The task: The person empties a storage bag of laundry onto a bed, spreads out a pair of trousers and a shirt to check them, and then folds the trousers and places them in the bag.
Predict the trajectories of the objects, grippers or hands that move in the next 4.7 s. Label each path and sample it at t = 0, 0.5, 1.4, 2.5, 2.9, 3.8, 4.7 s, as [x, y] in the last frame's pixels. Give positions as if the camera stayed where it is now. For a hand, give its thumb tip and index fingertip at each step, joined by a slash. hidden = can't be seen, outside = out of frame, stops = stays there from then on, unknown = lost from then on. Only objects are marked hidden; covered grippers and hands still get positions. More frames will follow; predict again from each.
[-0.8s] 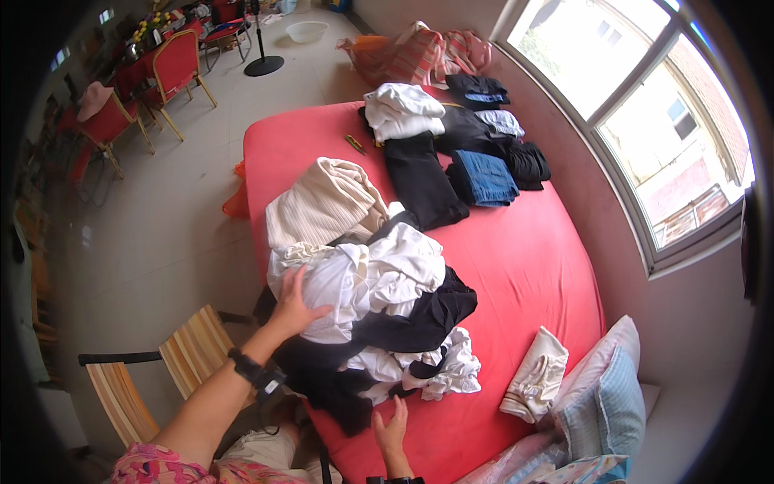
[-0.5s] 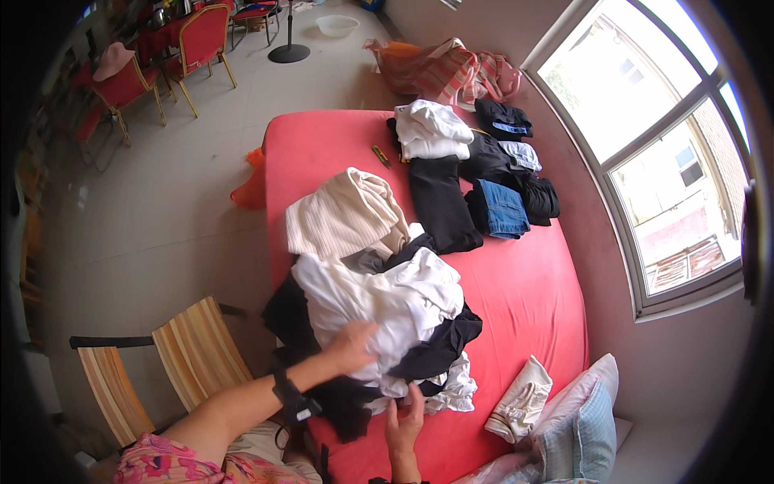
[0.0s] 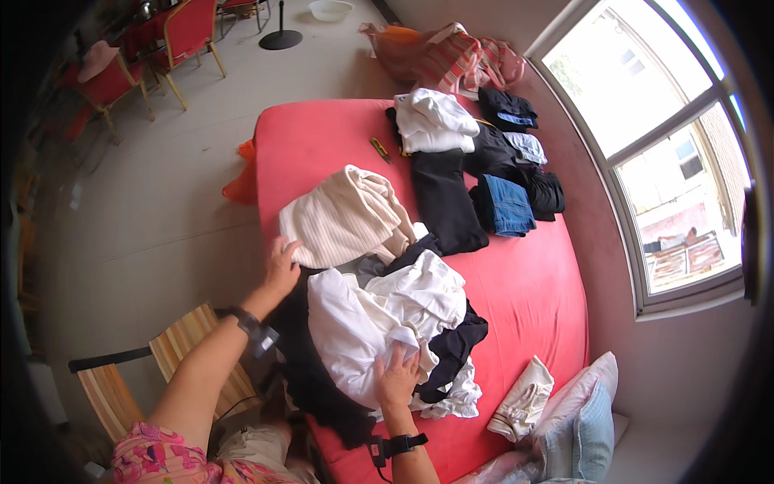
cream ribbed trousers: [346, 219] [354, 213] [676, 334] [391, 373] [395, 388] [358, 391] hidden
white shirt: [381, 322] [435, 279] stops
left hand: [299, 269]/[301, 246] [297, 230]/[309, 215] unknown
right hand: [377, 360]/[398, 343] [371, 354]/[390, 337] [419, 407]/[396, 390] [398, 461]/[410, 451] [418, 482]/[433, 474] [336, 464]/[335, 451] unknown

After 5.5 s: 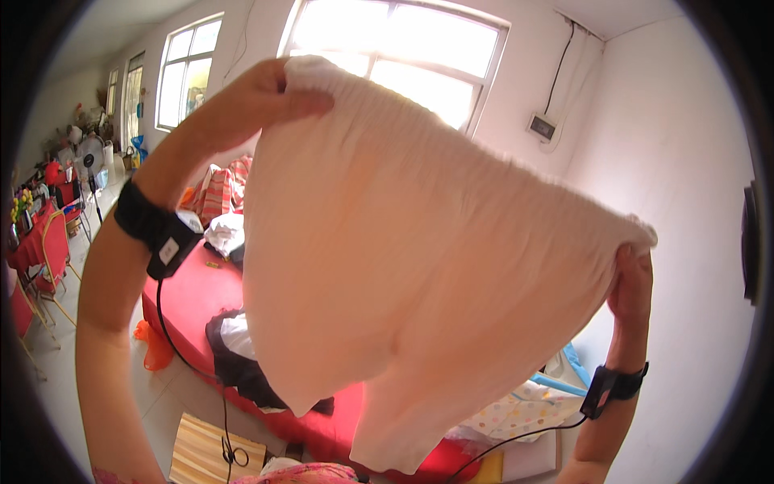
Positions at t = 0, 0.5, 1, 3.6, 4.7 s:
cream ribbed trousers: [417, 278] [388, 399] [397, 358] [478, 381] [357, 413]
left hand: [329, 108]/[340, 96] [373, 256]/[373, 264] [429, 275]/[459, 225] [281, 397]/[281, 392] [265, 350]/[259, 343]
right hand: [619, 241]/[611, 219] [575, 306]/[556, 298] [431, 268]/[460, 207] unknown

